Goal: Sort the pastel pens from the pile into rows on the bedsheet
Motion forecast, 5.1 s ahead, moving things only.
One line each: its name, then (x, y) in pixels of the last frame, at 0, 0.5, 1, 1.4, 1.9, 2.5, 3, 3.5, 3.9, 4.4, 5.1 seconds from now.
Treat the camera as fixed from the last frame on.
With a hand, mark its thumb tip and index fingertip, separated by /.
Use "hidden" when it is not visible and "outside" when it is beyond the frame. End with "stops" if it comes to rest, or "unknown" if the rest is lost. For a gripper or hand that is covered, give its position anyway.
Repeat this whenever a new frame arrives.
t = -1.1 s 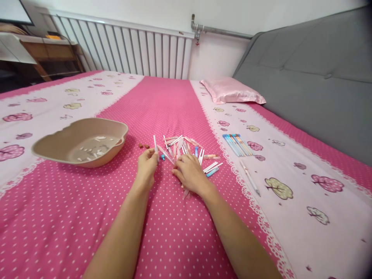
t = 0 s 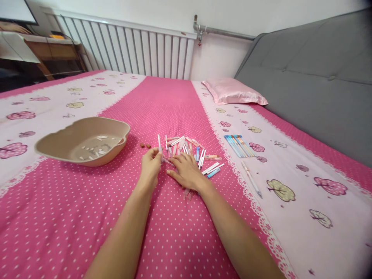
lavender pen with exposed white refill: (160, 145) (160, 145) (160, 144) (167, 145) (179, 149) (180, 150) (181, 152) (182, 151) (182, 152) (184, 153) (168, 148)
translucent lavender pen barrel: hidden hidden (180, 154) (188, 139) (201, 136) (204, 136) (203, 136) (197, 139) (196, 139) (200, 135) (224, 124)
left hand: (165, 152)/(165, 150) (165, 152)/(165, 151) (166, 151)/(165, 149) (172, 152)/(171, 149) (180, 154)/(181, 151) (179, 155)/(181, 152) (180, 156)/(182, 153) (182, 155)/(184, 152) (183, 156)/(185, 150) (185, 157)/(188, 154) (167, 153)/(172, 152)
right hand: (167, 171)/(169, 160) (170, 165)/(170, 163) (178, 153)/(174, 155) (186, 149)/(189, 144) (192, 145)/(192, 140) (193, 143)/(195, 138) (192, 144)/(194, 138) (187, 147)/(188, 143) (186, 148)/(186, 144) (190, 144)/(190, 140) (223, 130)/(219, 129)

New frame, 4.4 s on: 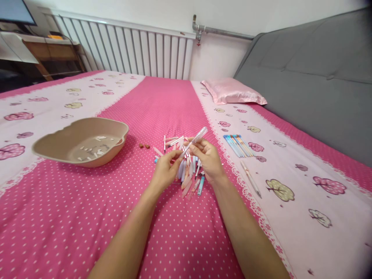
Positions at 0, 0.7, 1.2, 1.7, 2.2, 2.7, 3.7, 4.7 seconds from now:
lavender pen with exposed white refill: (183, 153) (167, 148) (160, 148) (157, 147) (152, 147) (148, 147) (151, 147) (151, 147)
translucent lavender pen barrel: (199, 136) (223, 124) (197, 133) (162, 146) (154, 147) (150, 148) (154, 148) (154, 147)
left hand: (184, 157)/(187, 154) (166, 154)/(170, 152) (172, 152)/(171, 155) (172, 147)/(170, 155) (160, 146)/(160, 154) (158, 146)/(158, 154) (162, 146)/(161, 155) (163, 146)/(161, 156)
right hand: (188, 144)/(189, 140) (221, 130)/(217, 129) (201, 138)/(203, 140) (184, 151)/(181, 151) (180, 163)/(176, 160) (180, 164)/(174, 157) (179, 162)/(176, 161) (180, 178)/(174, 180)

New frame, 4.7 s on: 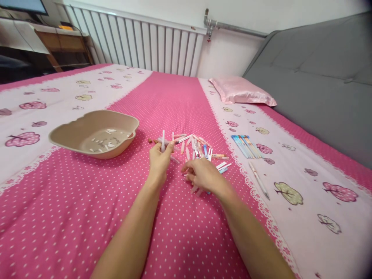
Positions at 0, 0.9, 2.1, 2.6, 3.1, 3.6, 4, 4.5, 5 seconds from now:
lavender pen with exposed white refill: (163, 141) (166, 143) (171, 143) (172, 143) (192, 155) (193, 154) (195, 156) stops
translucent lavender pen barrel: (166, 142) (179, 147) (180, 147) (179, 145) (189, 149) stops
left hand: (175, 141)/(173, 150) (178, 142)/(179, 146) (184, 145)/(185, 150) (186, 144)/(186, 151) (195, 157)/(195, 157) (194, 157)/(194, 158) (193, 158)/(194, 159) (193, 158)/(193, 160) (190, 158)/(190, 160)
right hand: (189, 174)/(183, 175) (189, 150)/(194, 151) (195, 148)/(196, 145) (202, 144)/(204, 143) (207, 137)/(213, 141) (208, 139)/(212, 143) (208, 142)/(212, 145) stops

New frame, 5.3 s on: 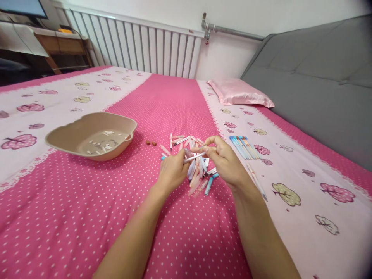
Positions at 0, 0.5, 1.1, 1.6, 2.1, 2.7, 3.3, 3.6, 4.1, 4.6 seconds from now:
lavender pen with exposed white refill: (193, 157) (190, 157) (184, 154) (182, 152) (179, 151) (178, 148) (178, 148) (180, 148) (187, 152) (187, 154)
left hand: (188, 160)/(187, 161) (192, 158)/(190, 161) (190, 154)/(189, 158) (190, 155)/(188, 160) (190, 153)/(184, 161) (191, 152)/(183, 157) (191, 153)/(185, 158) (192, 152)/(186, 159) (190, 156)/(188, 159) (190, 156)/(189, 159)
right hand: (202, 146)/(206, 147) (209, 141)/(213, 142) (202, 147)/(202, 143) (191, 149)/(195, 151) (191, 149)/(196, 151) (198, 148)/(201, 149) (187, 153)/(182, 148) (193, 148)/(193, 148) (202, 143)/(201, 143) (201, 144)/(200, 145)

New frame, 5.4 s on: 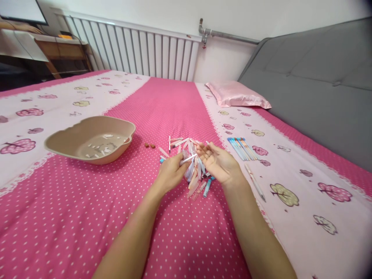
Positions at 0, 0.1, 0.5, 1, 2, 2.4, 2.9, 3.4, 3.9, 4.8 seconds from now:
lavender pen with exposed white refill: (188, 159) (187, 159) (184, 156) (167, 146) (169, 148) (167, 147) (169, 147) (173, 150) (182, 160) (187, 166)
translucent lavender pen barrel: hidden hidden hidden (179, 154) (180, 151) (180, 151) (183, 153) (186, 157) (190, 150) (199, 142)
left hand: (190, 161)/(184, 167) (190, 162)/(185, 167) (192, 159)/(190, 163) (177, 147)/(180, 151) (176, 150)/(180, 153) (174, 149)/(179, 152) (177, 149)/(181, 154) (181, 151)/(184, 157) (183, 151)/(190, 162) (188, 165)/(197, 172)
right hand: (207, 140)/(209, 144) (204, 140)/(206, 145) (194, 147)/(197, 152) (189, 155)/(185, 155) (198, 155)/(196, 150) (195, 152)/(197, 141) (188, 154)/(195, 144) (190, 145)/(190, 155) (191, 151)/(191, 149) (192, 149)/(192, 145)

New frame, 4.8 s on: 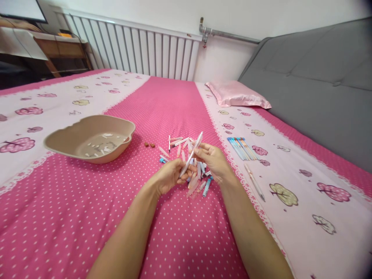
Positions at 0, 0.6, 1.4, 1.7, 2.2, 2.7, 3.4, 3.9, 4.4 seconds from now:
lavender pen with exposed white refill: (187, 165) (188, 160) (190, 157) (191, 157) (190, 158) (190, 160) (186, 159) (178, 153) (158, 146)
translucent lavender pen barrel: (198, 142) (199, 139) (200, 139) (202, 138) (205, 136) (209, 138) (206, 140) (198, 143) hidden
left hand: (187, 165)/(196, 172) (193, 161)/(198, 165) (193, 164)/(198, 163) (194, 162)/(199, 163) (194, 163)/(199, 166) (193, 164)/(197, 169) (188, 162)/(194, 166) (180, 158)/(186, 159) (176, 146)/(172, 153)
right hand: (191, 149)/(192, 145) (192, 148)/(190, 147) (192, 149)/(192, 149) (194, 148)/(193, 148) (196, 145)/(195, 143) (201, 142)/(202, 142) (200, 143)/(200, 143) (195, 146)/(193, 148) (185, 159)/(184, 156)

